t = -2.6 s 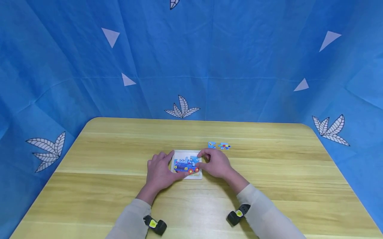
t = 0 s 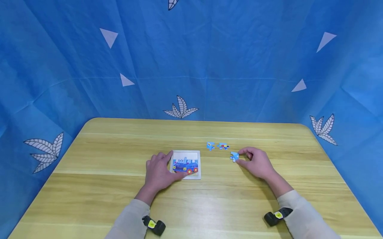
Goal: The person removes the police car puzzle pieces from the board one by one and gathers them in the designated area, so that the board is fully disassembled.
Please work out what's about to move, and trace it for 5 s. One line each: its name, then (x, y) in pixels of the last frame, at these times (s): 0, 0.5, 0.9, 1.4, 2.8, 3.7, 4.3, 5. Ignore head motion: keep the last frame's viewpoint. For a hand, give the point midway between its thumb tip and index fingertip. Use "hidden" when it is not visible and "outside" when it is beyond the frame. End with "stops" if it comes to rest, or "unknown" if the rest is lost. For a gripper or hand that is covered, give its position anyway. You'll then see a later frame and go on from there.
light blue corner puzzle piece: (235, 157) (236, 152) (236, 149) stops
right hand: (238, 157) (239, 152) (239, 149) (238, 148) (239, 151) (222, 158) (209, 159) (195, 159)

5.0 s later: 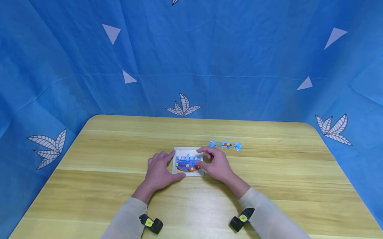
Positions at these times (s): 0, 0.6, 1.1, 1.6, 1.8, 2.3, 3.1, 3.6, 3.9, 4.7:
right hand: (198, 157) (186, 156) (183, 159) (182, 160) (182, 161) (184, 161) (185, 160) (186, 160) (186, 159) (183, 162)

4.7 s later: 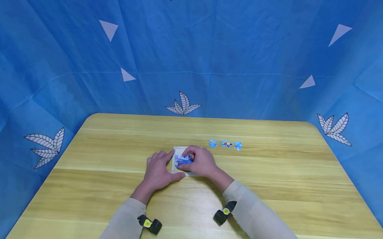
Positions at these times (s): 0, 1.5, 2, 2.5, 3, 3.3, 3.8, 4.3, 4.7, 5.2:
blue police car edge puzzle piece: (180, 159) (180, 159) (181, 159) (180, 160) (179, 161) (179, 161) (179, 160) (183, 160) (190, 159) (201, 159)
right hand: (182, 161) (182, 161) (183, 162) (182, 162) (181, 162) (181, 162) (182, 162) (185, 160) (192, 161) (203, 160)

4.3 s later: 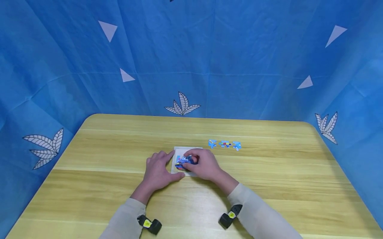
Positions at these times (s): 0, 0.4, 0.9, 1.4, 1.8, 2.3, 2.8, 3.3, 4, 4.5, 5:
blue police car edge puzzle piece: (183, 159) (190, 159) (200, 159) (209, 157) (213, 156) stops
right hand: (185, 160) (192, 161) (202, 160) (211, 157) (215, 156) (215, 155) (214, 155) (205, 158) (193, 159) (188, 158) (187, 159)

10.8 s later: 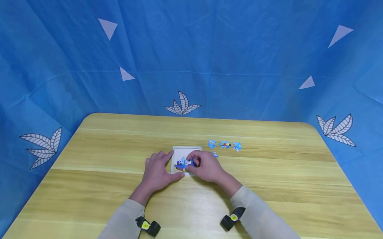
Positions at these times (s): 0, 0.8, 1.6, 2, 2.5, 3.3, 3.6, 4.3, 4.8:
blue police car center puzzle piece: (185, 163) (193, 165) (205, 168) (213, 168) (225, 167) (226, 157) stops
right hand: (188, 164) (197, 167) (210, 169) (217, 169) (230, 168) (229, 158) (228, 156) (230, 156) (227, 159)

